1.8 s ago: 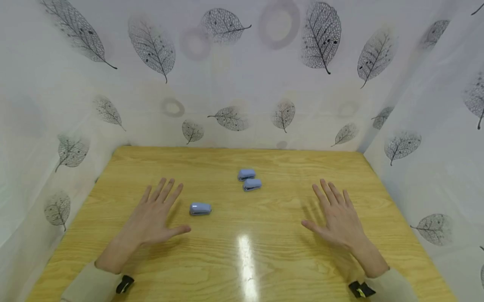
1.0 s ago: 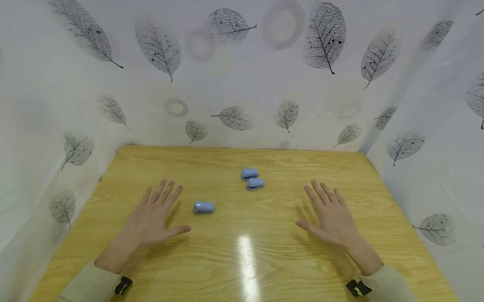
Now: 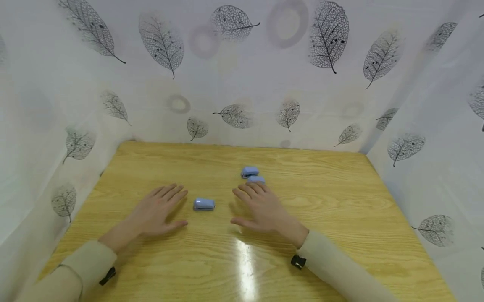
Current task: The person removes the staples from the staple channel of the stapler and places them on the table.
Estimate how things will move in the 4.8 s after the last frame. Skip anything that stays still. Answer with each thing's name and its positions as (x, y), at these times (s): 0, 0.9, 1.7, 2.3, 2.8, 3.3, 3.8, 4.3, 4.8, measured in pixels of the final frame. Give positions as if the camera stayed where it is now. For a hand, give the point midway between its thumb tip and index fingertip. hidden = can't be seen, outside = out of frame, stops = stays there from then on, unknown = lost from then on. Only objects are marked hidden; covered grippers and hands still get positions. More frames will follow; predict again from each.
left hand: (187, 207) (195, 206) (195, 210) stops
right hand: (232, 205) (211, 205) (210, 203) (202, 206) (200, 208) (200, 207) (206, 202) (207, 200) (210, 199)

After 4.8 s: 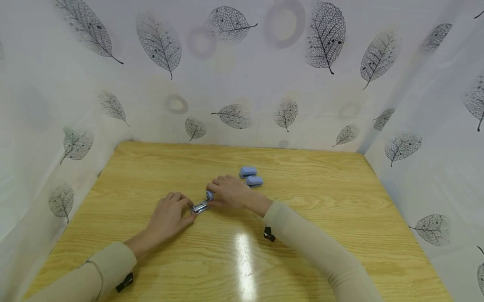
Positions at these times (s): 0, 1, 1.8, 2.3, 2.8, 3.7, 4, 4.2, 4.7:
small blue stapler: (203, 203) (198, 197) (196, 194) stops
right hand: (208, 199) (206, 189) (206, 188) (198, 199) (192, 203) (190, 203) (190, 202) (190, 202) (200, 198)

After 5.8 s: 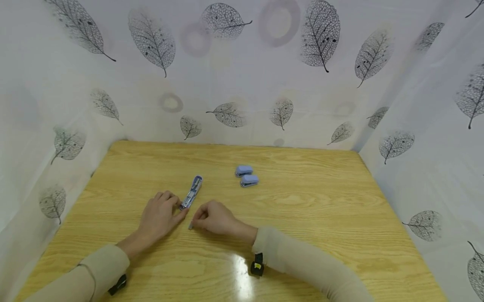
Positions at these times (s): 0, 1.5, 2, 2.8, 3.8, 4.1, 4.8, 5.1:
small blue stapler: (250, 180) (250, 180) (249, 180) (274, 189) (295, 200) stops
left hand: (182, 210) (183, 209) (183, 209) (202, 203) (275, 203) (284, 203) (290, 204) (289, 204)
right hand: (192, 224) (248, 179) (249, 180) (274, 189) (297, 201) stops

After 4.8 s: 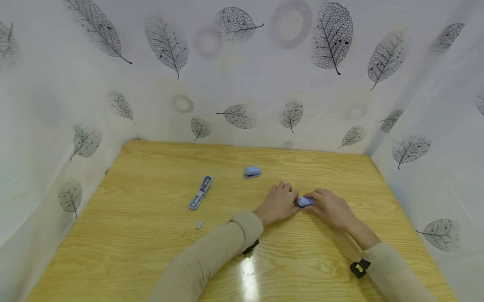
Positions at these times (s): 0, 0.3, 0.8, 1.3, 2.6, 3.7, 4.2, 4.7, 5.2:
small blue stapler: (306, 202) (305, 202) (305, 202) (306, 202) (310, 201) (312, 197) (311, 196) (312, 196) (315, 195)
left hand: (298, 206) (297, 207) (298, 207) (298, 207) (298, 207) (302, 209) (303, 210) (305, 209) (309, 208)
right hand: (305, 203) (303, 204) (303, 204) (304, 204) (315, 200) (319, 192) (317, 189) (320, 193) (317, 198)

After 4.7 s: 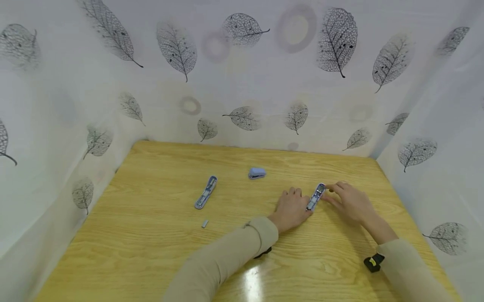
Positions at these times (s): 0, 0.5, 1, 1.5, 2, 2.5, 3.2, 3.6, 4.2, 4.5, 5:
silver strip of staples: hidden hidden hidden hidden (314, 203) (324, 205) (325, 222) stops
left hand: (309, 210) (313, 209) (313, 208) (313, 209) (313, 210) (313, 210) (313, 210) (313, 211) (311, 212) (300, 208) (265, 186)
right hand: (325, 194) (322, 199) (317, 204) (315, 206) (316, 206) (326, 205) (327, 222) (327, 222) (327, 216) (323, 206) (297, 189)

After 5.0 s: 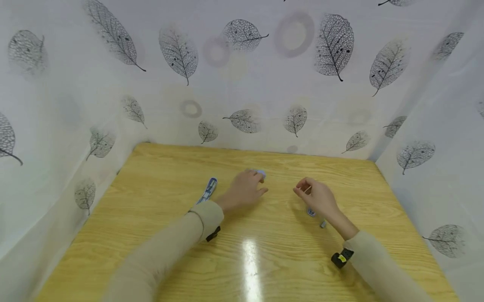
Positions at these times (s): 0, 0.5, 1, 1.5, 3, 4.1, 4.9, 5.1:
small blue stapler: (260, 174) (257, 174) (257, 174) (257, 175) (259, 202) stops
left hand: (265, 187) (252, 176) (253, 174) (253, 174) (255, 205) (253, 210) stops
right hand: (296, 191) (272, 182) (265, 175) (263, 176) (266, 200) (258, 205) stops

